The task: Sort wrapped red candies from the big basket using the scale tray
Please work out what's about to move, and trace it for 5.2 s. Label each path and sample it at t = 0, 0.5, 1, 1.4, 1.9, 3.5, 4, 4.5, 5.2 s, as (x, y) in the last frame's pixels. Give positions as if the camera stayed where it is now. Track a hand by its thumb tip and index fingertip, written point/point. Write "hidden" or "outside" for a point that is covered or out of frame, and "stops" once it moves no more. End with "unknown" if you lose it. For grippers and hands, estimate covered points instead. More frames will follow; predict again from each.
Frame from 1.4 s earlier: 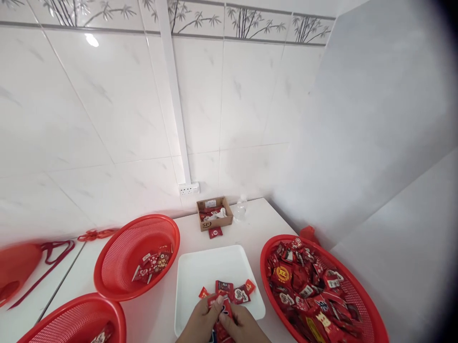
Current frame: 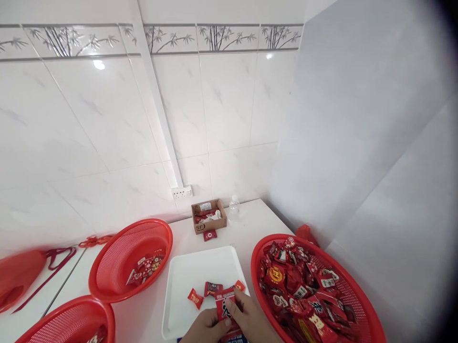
red candy packet with black character: (226, 308) (225, 310) (228, 315) (227, 306) (227, 305) (224, 305) (224, 309) (220, 304) (216, 311)
right hand: (225, 297)/(224, 307) (220, 304)/(220, 309) (223, 298)/(226, 309) (223, 302)/(218, 311) (224, 301)/(221, 315) (218, 318)/(210, 327) unknown

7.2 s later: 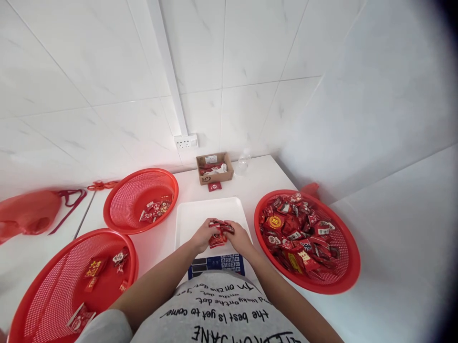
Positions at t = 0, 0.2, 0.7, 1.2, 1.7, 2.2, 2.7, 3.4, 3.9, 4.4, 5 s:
red candy packet with black character: (216, 239) (214, 237) (207, 234) (204, 242) (206, 246) (198, 249) (200, 255) (191, 256) (192, 262) stops
red candy with white emblem: (227, 228) (224, 230) (213, 230) (210, 243) (212, 250) (203, 254) (205, 261) (195, 263) stops
small orange-red candy: (242, 231) (242, 231) (242, 231) (234, 235) (227, 239) (221, 242) (221, 242) (205, 244) (203, 252) (204, 256) (205, 256)
left hand: (221, 232)/(218, 221) (218, 223)/(217, 219) (210, 217)/(212, 220) (211, 220)/(217, 223) (211, 225)/(217, 229) (202, 228)/(207, 232) (205, 232)/(214, 236) (196, 234)/(202, 237) (195, 240)/(202, 244) (197, 243)/(203, 248) (198, 242)/(204, 247)
right hand: (226, 231)/(223, 221) (224, 232)/(218, 223) (220, 229)/(218, 224) (216, 235)/(210, 228) (223, 232)/(220, 226) (224, 245)/(218, 239) (216, 243)/(212, 236) (225, 261)/(218, 254) (218, 260)/(214, 263) (217, 261)/(212, 263) (213, 267)/(209, 270)

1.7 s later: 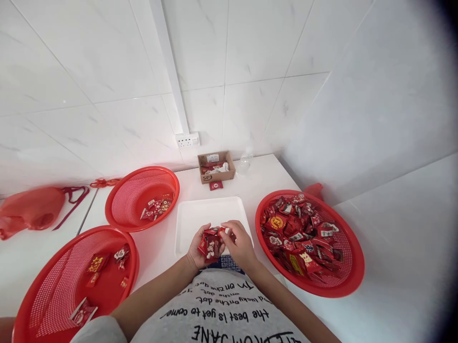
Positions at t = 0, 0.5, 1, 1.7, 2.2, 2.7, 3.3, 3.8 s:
red candy packet with black character: (206, 246) (198, 248) (200, 254) (191, 255) (192, 261) (192, 265) (192, 263) (189, 261)
red candy with white emblem: (212, 250) (203, 254) (205, 260) (195, 263) (194, 266) (195, 268) (195, 266) (193, 264)
small orange-red candy: (227, 239) (221, 242) (221, 242) (205, 243) (204, 251) (205, 255) (206, 255) (203, 251)
left hand: (211, 224)/(218, 229) (202, 228)/(207, 231) (205, 231)/(214, 236) (197, 233)/(202, 236) (195, 239)/(202, 243) (197, 242)/(203, 248) (198, 241)/(204, 247) (194, 238)/(200, 244)
right hand: (224, 232)/(221, 226) (225, 245)/(218, 239) (216, 243)/(212, 236) (225, 261)/(218, 253) (218, 259)/(214, 263) (217, 260)/(212, 262) (213, 266)/(209, 269) (221, 259)/(219, 266)

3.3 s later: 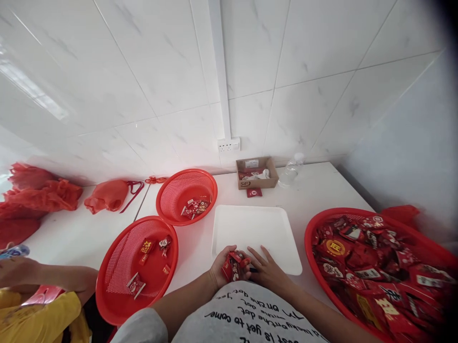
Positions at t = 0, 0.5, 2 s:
red candy packet with black character: (230, 268) (228, 265) (227, 257)
red candy with white emblem: (235, 272) (233, 269) (236, 258)
small orange-red candy: (245, 263) (241, 258) (245, 252)
left hand: (236, 247)/(243, 254) (233, 243)/(239, 249) (231, 237)/(240, 243)
right hand: (251, 277)/(245, 279) (261, 272)/(258, 278) (260, 254)/(255, 246)

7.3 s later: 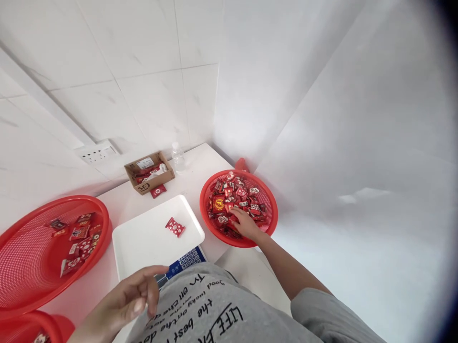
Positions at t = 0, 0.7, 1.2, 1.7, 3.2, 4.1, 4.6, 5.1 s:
red polka-dot candy: (175, 227) (175, 227) (175, 227) (175, 227) (175, 227) (175, 227) (178, 239) (171, 231)
yellow and red candy: hidden hidden (237, 228) (239, 206) (227, 206) stops
red candy with white lettering: hidden hidden hidden hidden hidden (175, 251) (168, 227) (154, 223)
small dark red candy: hidden hidden hidden hidden (224, 228) (158, 242) (148, 249) (149, 249)
left hand: (148, 288)/(161, 267) (166, 263)/(171, 258) (173, 265)/(178, 261) (173, 268)/(177, 262) (174, 265)/(179, 260) (158, 241)/(162, 237) (144, 242)/(151, 244) (147, 249)/(152, 244)
right hand: (234, 221)/(228, 209) (239, 227)/(238, 211) (240, 220)/(237, 220) (242, 206)/(240, 202) (217, 236)/(216, 226) (164, 244)/(164, 244) (171, 230)/(167, 225) (171, 235)/(170, 222)

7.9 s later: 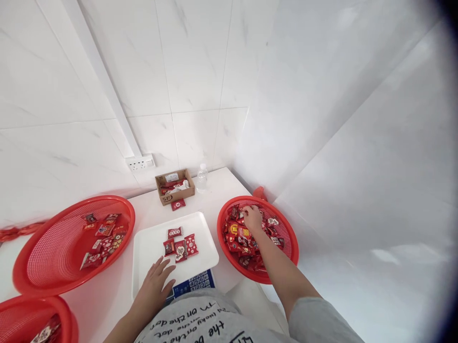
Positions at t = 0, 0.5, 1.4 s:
red candy with round gold logo: (244, 214) (215, 243) (193, 251)
left hand: (171, 278)/(175, 268) (198, 264)/(199, 249) (192, 252)/(196, 259)
right hand: (246, 212)/(243, 212) (221, 236)/(221, 238) (193, 262)/(189, 269)

